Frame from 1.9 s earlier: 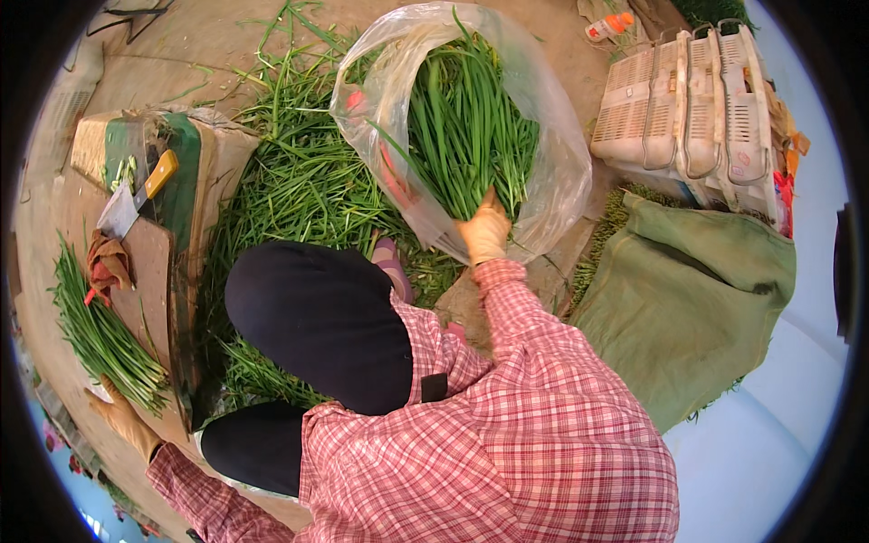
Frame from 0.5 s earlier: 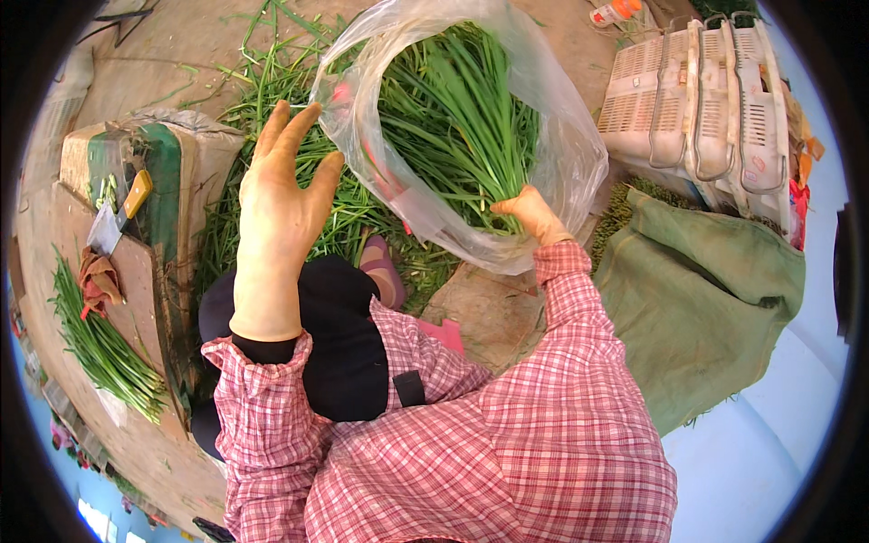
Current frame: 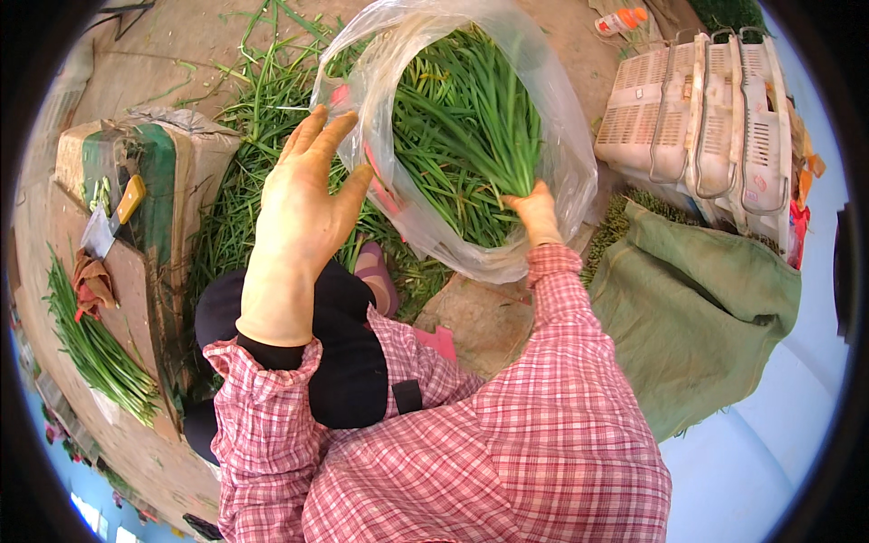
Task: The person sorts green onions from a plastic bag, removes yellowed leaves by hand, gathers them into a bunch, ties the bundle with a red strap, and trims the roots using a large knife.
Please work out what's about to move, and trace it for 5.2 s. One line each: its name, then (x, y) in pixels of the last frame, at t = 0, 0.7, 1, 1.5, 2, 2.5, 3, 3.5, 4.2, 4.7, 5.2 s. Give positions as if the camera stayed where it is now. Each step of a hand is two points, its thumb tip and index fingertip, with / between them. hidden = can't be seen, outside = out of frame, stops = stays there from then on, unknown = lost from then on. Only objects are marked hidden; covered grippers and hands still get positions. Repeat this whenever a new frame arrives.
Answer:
bunch of green onions: (500, 136) (514, 126) (512, 120) (487, 150) (513, 164) (583, 172) (699, 213) (643, 247) (741, 192) (411, 160) outside
left hand: (363, 169)/(350, 116) (412, 169)/(404, 147) (366, 186)/(359, 163) (452, 199)/(444, 190) (451, 196)/(461, 197) (435, 189)/(409, 173) (452, 231)/(438, 198) (518, 233)/(537, 217) (474, 234)/(471, 210) (479, 243)/(479, 177) (487, 318)/(273, 111)
right hand: (505, 197)/(527, 184) (506, 196)/(502, 182) (511, 189)/(500, 180) (463, 213)/(457, 202) (494, 235)/(486, 225) (595, 285)/(595, 263) (690, 301)/(694, 284) (644, 396)/(647, 369) (707, 293)/(699, 273) (490, 276)/(502, 237) (510, 297)/(492, 191)

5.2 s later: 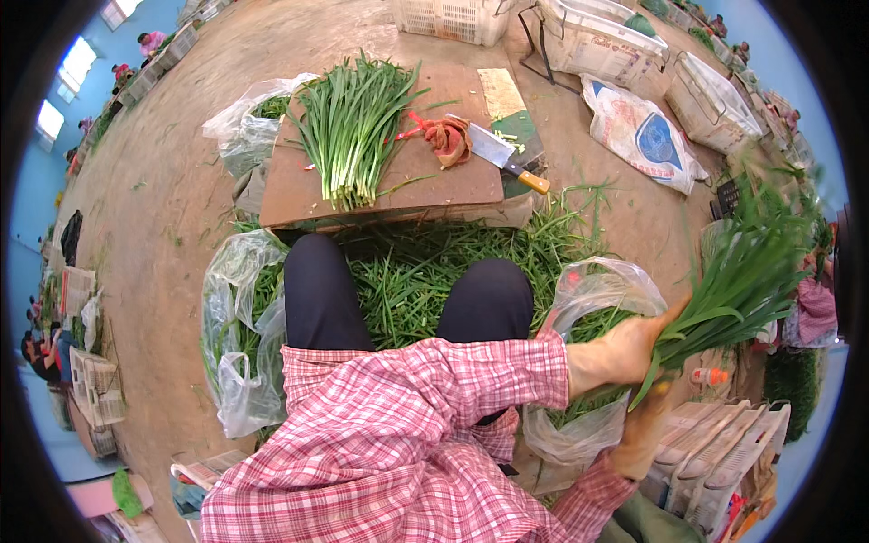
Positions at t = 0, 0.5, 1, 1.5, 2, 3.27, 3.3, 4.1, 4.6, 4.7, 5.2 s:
bunch of green onions: (720, 299) (585, 38) (480, 60) (359, 94) (258, 222) (227, 253) (228, 252) (244, 241) (260, 234) (256, 235) (264, 234)
left hand: (659, 368)/(680, 289) (537, 65)/(555, 56) (501, 135)/(493, 95) (407, 102)/(397, 77) (267, 216)/(255, 178) (212, 247)/(203, 210) (211, 247)/(201, 210) (213, 223)/(209, 208) (248, 216)/(242, 211) (246, 216)/(239, 212) (258, 213)/(259, 209)
right hand: (656, 377)/(661, 355) (523, 109)/(550, 64) (463, 103)/(472, 80) (503, 154)/(515, 126) (436, 269)/(437, 259) (404, 255)/(402, 247) (398, 254)/(396, 245) (391, 236)/(392, 228) (323, 231)/(323, 238) (336, 232)/(336, 241) (338, 225)/(339, 233)

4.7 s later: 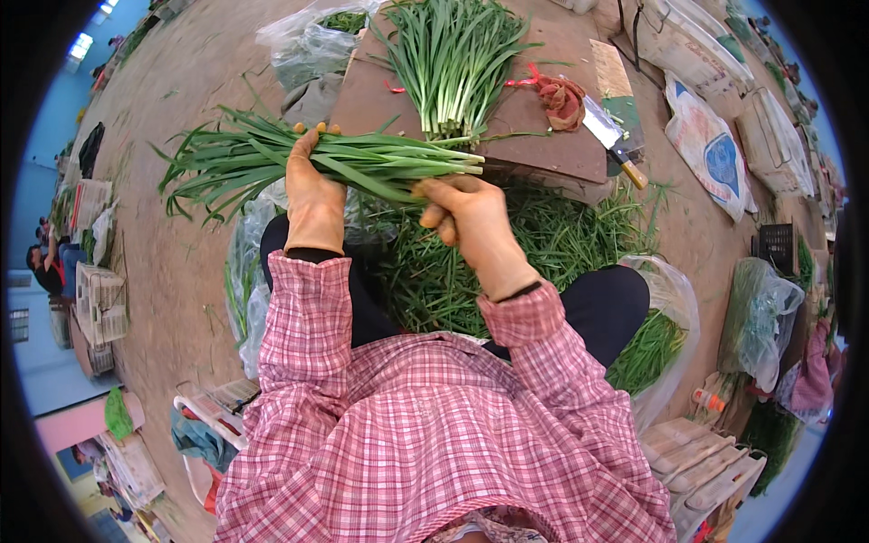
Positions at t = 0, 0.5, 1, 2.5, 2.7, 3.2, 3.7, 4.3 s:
bunch of green onions: (326, 159) (335, 158) (311, 168) (320, 170) (332, 167) (329, 165) (322, 176) (330, 169)
left hand: (311, 134)/(301, 128) (328, 132)/(327, 128) (284, 148)/(289, 144) (279, 157)/(287, 148) (288, 154)/(294, 145) (295, 144)/(303, 137) (288, 153)/(300, 143) (278, 152)/(288, 141)
right hand: (437, 175)/(429, 184) (438, 167)/(435, 176) (508, 173)/(501, 182) (501, 197)/(501, 206) (452, 229)/(447, 230) (427, 207)/(432, 196) (464, 197)/(471, 198) (476, 186)/(458, 186)

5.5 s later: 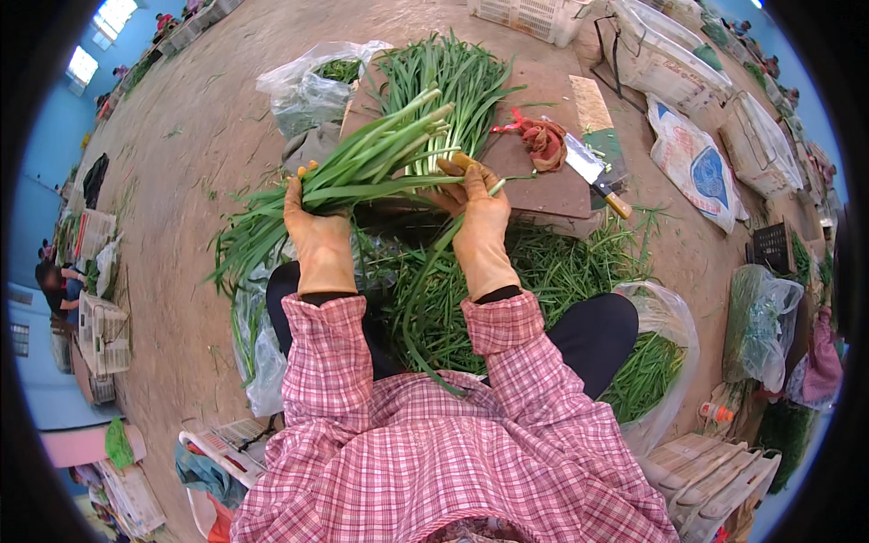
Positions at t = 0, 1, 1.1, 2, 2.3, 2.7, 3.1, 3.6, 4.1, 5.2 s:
bunch of green onions: (339, 176) (488, 220) (488, 213) (605, 259) (547, 274) (546, 295) (585, 269) (711, 246) (633, 244) (531, 86)
left hand: (293, 178)/(298, 168) (463, 213)/(470, 178) (468, 242)/(481, 213) (476, 197)/(484, 192) (523, 240)/(531, 229) (548, 240)/(549, 238) (518, 179)/(513, 151) (606, 287)/(643, 333) (640, 307)/(651, 288) (520, 99)/(523, 82)
right hand: (476, 161)/(460, 159) (619, 176)/(601, 159) (629, 167)/(614, 153) (637, 182)/(644, 150) (553, 187)/(559, 162) (577, 225)/(577, 203) (650, 184)/(642, 174) (698, 217)/(725, 180) (588, 440)/(599, 384) (508, 121)/(514, 99)

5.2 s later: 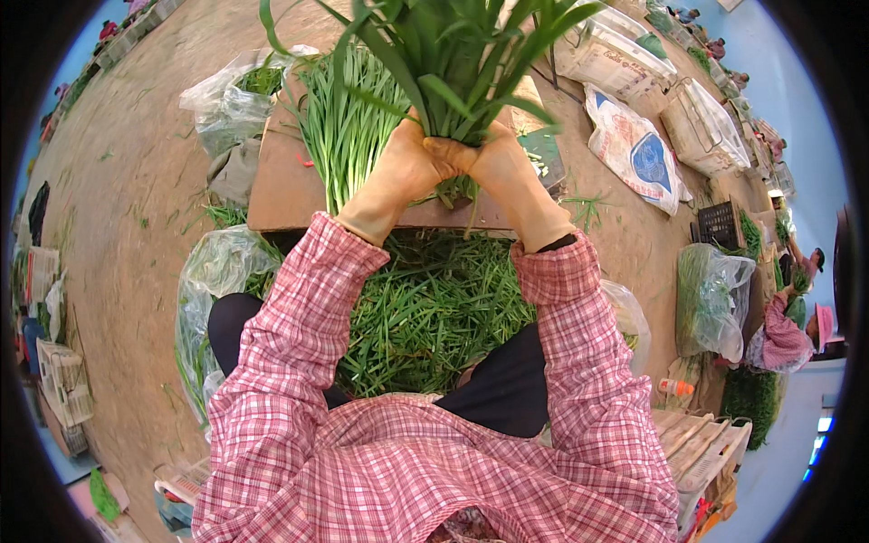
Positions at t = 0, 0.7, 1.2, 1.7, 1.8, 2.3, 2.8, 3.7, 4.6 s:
bunch of green onions: (459, 95) (252, 263) (231, 273) (226, 264) (231, 258) (231, 262) (239, 269) (221, 255) (259, 260)
left hand: (446, 111)/(450, 90) (250, 262)/(229, 225) (235, 275)/(214, 238) (240, 270)/(223, 234) (259, 268)/(244, 227) (247, 273)/(234, 228) (231, 278)/(217, 238) (232, 247)/(223, 228) (258, 241)/(262, 232)
right hand: (432, 139)/(440, 111) (427, 265)/(425, 252) (450, 272)/(458, 263) (451, 286)/(453, 282) (411, 262)/(415, 246) (416, 207)/(390, 214) (352, 298)/(357, 285) (318, 299)/(314, 258) (404, 268)/(402, 267)

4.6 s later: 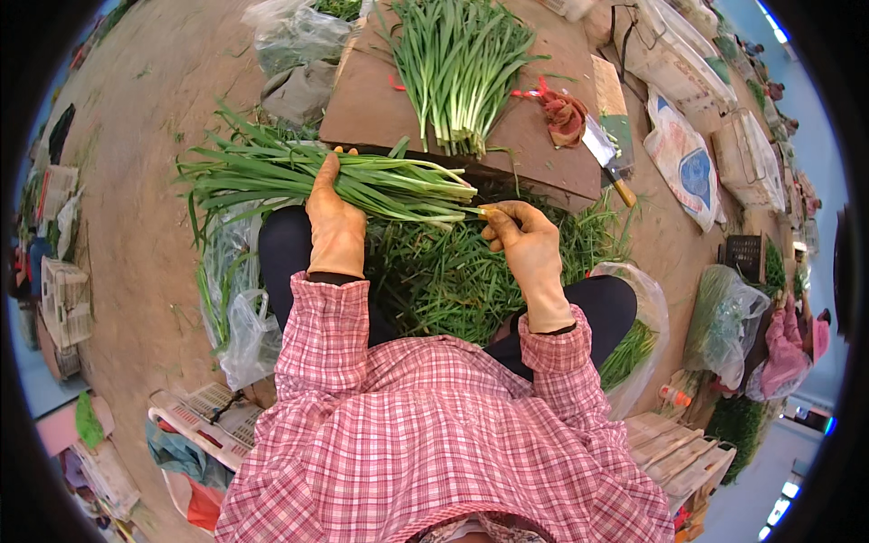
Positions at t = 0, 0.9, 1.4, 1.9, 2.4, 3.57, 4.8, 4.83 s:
bunch of green onions: (326, 176) (314, 176) (322, 180) (319, 169) (290, 178) (320, 180) stops
left hand: (331, 156)/(335, 148) (322, 151)/(325, 144) (332, 157)/(335, 149) (344, 152)/(344, 143) (270, 150)/(283, 144) (330, 167)/(319, 161) stops
right hand: (492, 211)/(487, 210) (471, 220)/(469, 205) (483, 202)/(490, 209) (434, 210)/(444, 209) (521, 221)/(528, 205) (466, 201)/(465, 212) (462, 206)/(458, 213) (473, 209)/(467, 214)

